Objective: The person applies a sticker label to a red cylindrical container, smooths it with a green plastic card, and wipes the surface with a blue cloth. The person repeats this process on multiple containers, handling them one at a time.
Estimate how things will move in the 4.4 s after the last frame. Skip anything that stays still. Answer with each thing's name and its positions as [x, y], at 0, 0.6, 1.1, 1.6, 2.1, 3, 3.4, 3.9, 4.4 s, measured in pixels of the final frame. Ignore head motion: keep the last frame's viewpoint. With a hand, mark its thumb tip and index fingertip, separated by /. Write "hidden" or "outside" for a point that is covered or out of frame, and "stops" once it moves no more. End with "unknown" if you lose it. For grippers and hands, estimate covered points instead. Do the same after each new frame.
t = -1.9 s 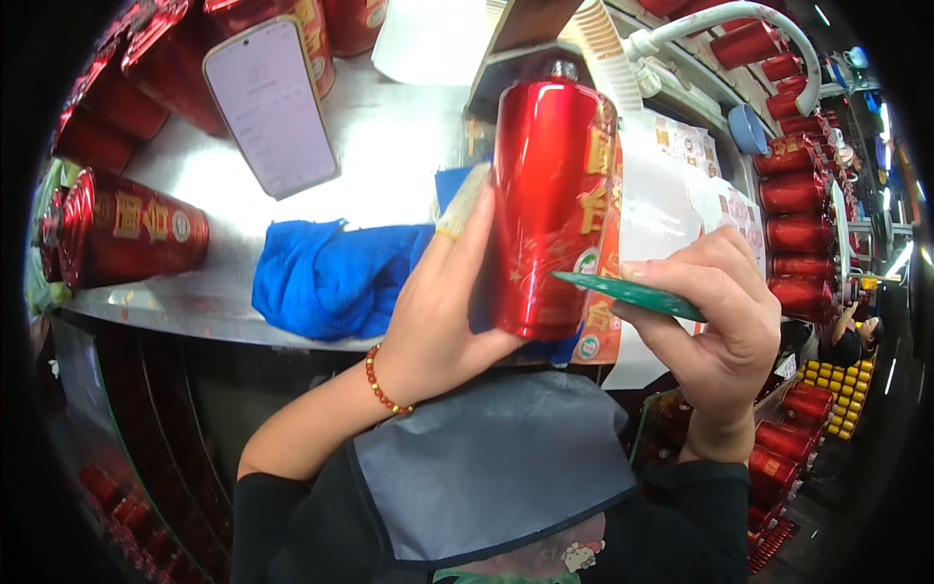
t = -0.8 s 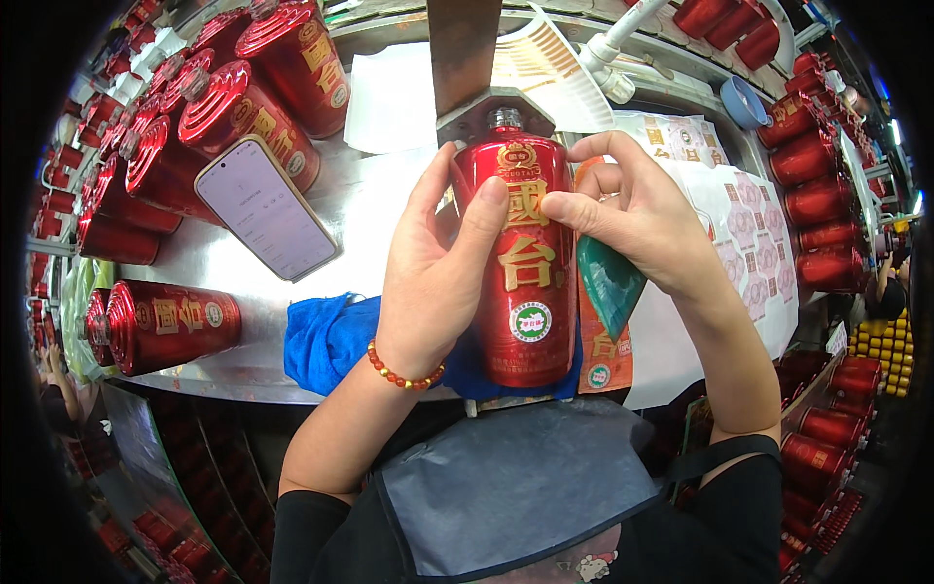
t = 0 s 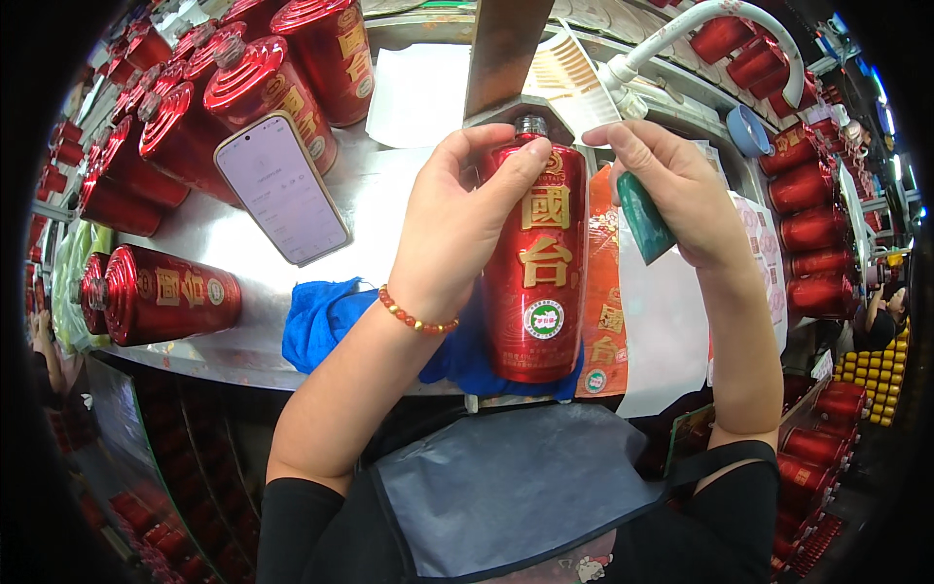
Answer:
green plastic card: [645, 216] [624, 156] [628, 171] [609, 157] [621, 155] [617, 160] [606, 152] [641, 200] [610, 277]
left hand: [537, 145]/[516, 137] [515, 146]/[518, 139] [528, 182]/[518, 140] [537, 174]/[535, 151] [536, 169]/[532, 156] [525, 176]/[508, 147] [544, 178]/[527, 149] [520, 181]/[497, 144] [519, 190]/[492, 150]
right hand: [609, 126]/[582, 147] [631, 123]/[613, 113] [631, 145]/[627, 126] [606, 136]/[592, 116] [627, 129]/[609, 109] [620, 120]/[605, 120] [608, 113]/[591, 109] [642, 126]/[616, 153] [564, 199]/[571, 160]

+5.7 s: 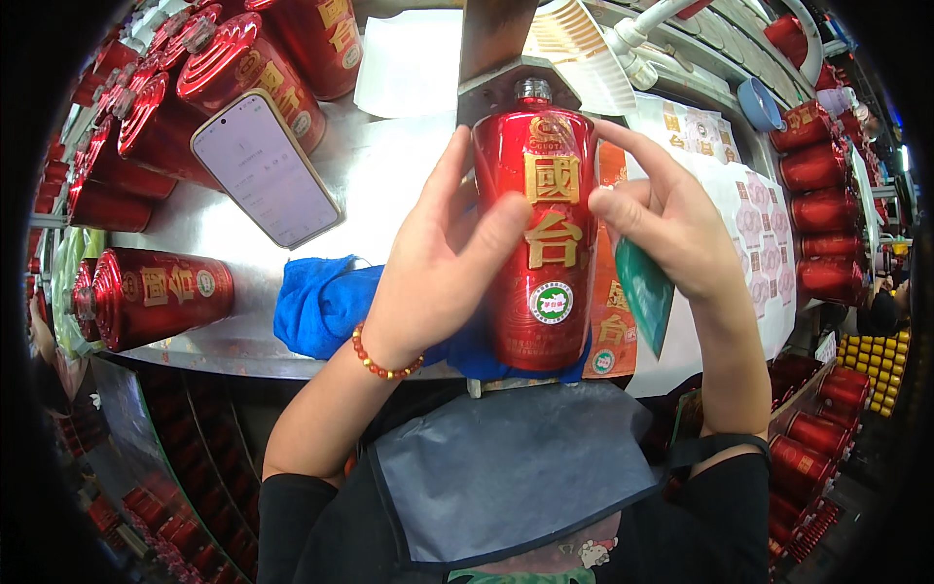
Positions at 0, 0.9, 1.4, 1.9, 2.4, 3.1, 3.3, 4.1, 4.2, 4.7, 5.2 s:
green plastic card: [644, 289] [626, 319] [633, 314] [663, 271] [631, 166] [638, 81] [599, 108] [640, 134] [597, 204] [604, 211] [609, 222]
left hand: [522, 202]/[474, 131] [533, 210]/[511, 147] [522, 214]/[503, 148] [529, 253]/[477, 158] [526, 230]/[463, 139] [530, 244]/[467, 143] [540, 256]/[467, 144] [548, 348]/[464, 176] [555, 357]/[466, 175] [573, 365]/[477, 173] [569, 363]/[474, 170]
right hand: [586, 197]/[589, 135] [562, 239]/[587, 150] [572, 221]/[583, 148] [645, 159]/[618, 138] [635, 172]/[627, 127] [635, 96]/[631, 62] [601, 133]/[590, 95] [634, 161]/[638, 122] [626, 217]/[611, 171] [620, 244]/[600, 199] [645, 235]/[628, 189]

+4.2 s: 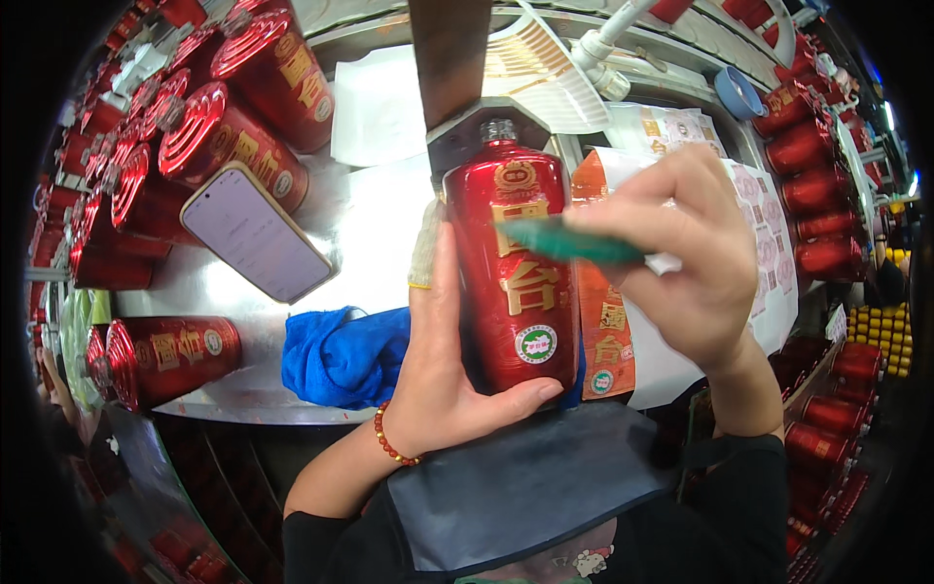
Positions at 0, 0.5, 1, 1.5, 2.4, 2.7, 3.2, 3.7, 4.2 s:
green plastic card: [569, 241] [576, 248] [585, 254] [589, 251] [563, 339] [639, 215] [556, 374] [599, 315] [579, 357]
left hand: [549, 386]/[442, 221] [567, 392]/[452, 219] [563, 390]/[449, 217] [561, 385]/[449, 220] [562, 400]/[457, 217] [550, 383]/[451, 215] [543, 370]/[457, 221] [549, 369]/[465, 218] [552, 368]/[463, 216]
right hand: [602, 247]/[578, 208] [597, 276]/[569, 239] [625, 259]/[599, 221] [620, 266]/[595, 230] [611, 352]/[572, 331] [628, 220]/[640, 194] [596, 363]/[569, 344] [599, 339]/[576, 315] [598, 346]/[577, 323]

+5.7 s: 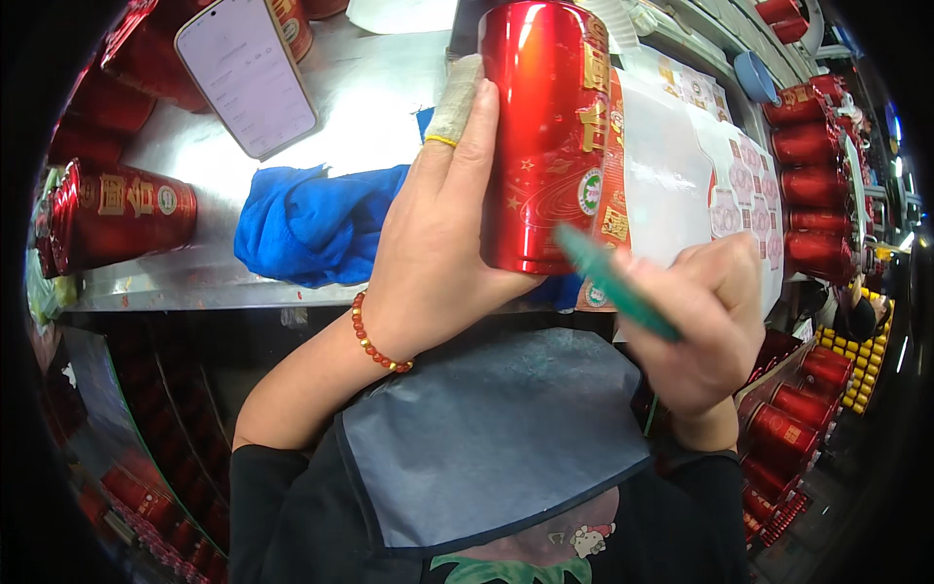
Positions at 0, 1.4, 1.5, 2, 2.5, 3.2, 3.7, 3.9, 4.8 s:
green plastic card: [613, 280] [593, 195] [595, 215] [635, 137] [617, 74] [608, 78] [619, 93] [656, 60] [629, 80]
left hand: [548, 253]/[495, 77] [535, 266]/[485, 97] [536, 270]/[485, 97] [531, 270]/[481, 98] [533, 277]/[483, 102] [529, 280]/[480, 104] [521, 283]/[475, 115] [516, 284]/[470, 118] [512, 285]/[461, 119]
right hand: [601, 313]/[588, 279] [633, 214]/[608, 159] [632, 236]/[605, 177] [645, 177]/[624, 123] [635, 85]/[619, 49] [633, 127]/[598, 66] [631, 93]/[629, 57] [650, 76]/[653, 45] [642, 96]/[637, 59]

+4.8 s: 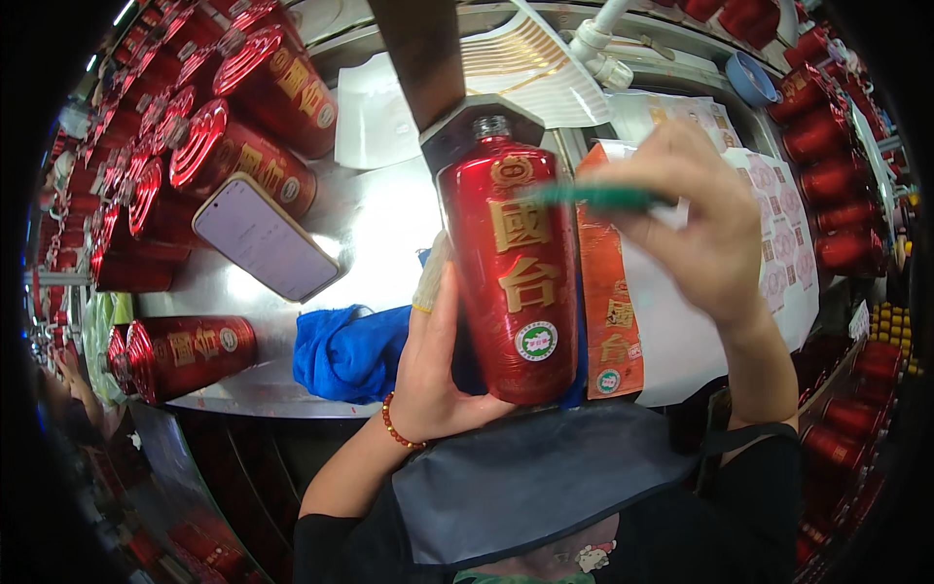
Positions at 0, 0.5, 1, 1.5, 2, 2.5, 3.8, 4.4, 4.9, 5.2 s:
green plastic card: [591, 196] [553, 259] [582, 229] [639, 207] [640, 234] [739, 253] [548, 317] [563, 269] [567, 237] [559, 257]
crumpled blue cloth: [350, 352] [350, 352] [350, 352] [350, 352] [395, 344] [588, 336] [349, 347] stops
left hand: [529, 385]/[453, 261] [540, 380]/[464, 252] [543, 379]/[464, 249] [514, 400]/[437, 271] [382, 345]/[367, 310] [536, 353]/[569, 304] [549, 405]/[436, 247] [554, 380]/[446, 241] [552, 378]/[445, 240] [553, 382]/[458, 247]
right hand: [609, 205]/[594, 172] [603, 278]/[558, 243] [613, 250]/[568, 212] [624, 230]/[624, 199] [619, 277]/[615, 246] [717, 271]/[739, 245] [597, 347]/[561, 302] [609, 298]/[572, 253] [608, 250]/[575, 212] [601, 264]/[572, 228]

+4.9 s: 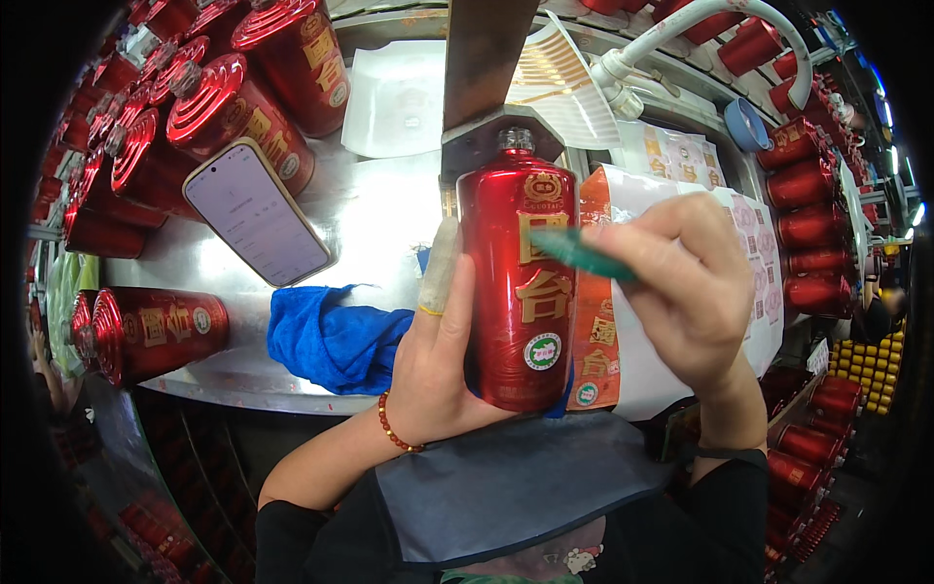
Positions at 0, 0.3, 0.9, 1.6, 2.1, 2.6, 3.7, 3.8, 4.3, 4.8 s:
red bottle with gold characters: [518, 280] [520, 281] [511, 280] [498, 275] [496, 275] [501, 273] [522, 275] stops
green plastic card: [581, 254] [572, 273] [630, 225] [605, 261] [566, 357] [608, 295] [555, 377] [529, 435] [518, 451] [556, 372]
left hand: [534, 387]/[454, 242] [536, 391]/[463, 250] [525, 387]/[447, 247] [516, 394]/[434, 251] [522, 388]/[437, 243] [518, 386]/[442, 235] [530, 362]/[473, 242] [524, 363]/[482, 245] [521, 369]/[473, 250] [521, 376]/[470, 254]
right hand: [614, 270]/[596, 233] [607, 283]/[591, 247] [624, 244]/[632, 211] [604, 283]/[609, 249] [589, 371]/[579, 361] [599, 321]/[606, 294] [595, 400]/[574, 374] [576, 420]/[549, 399] [573, 428]/[536, 421] [585, 390]/[559, 356]

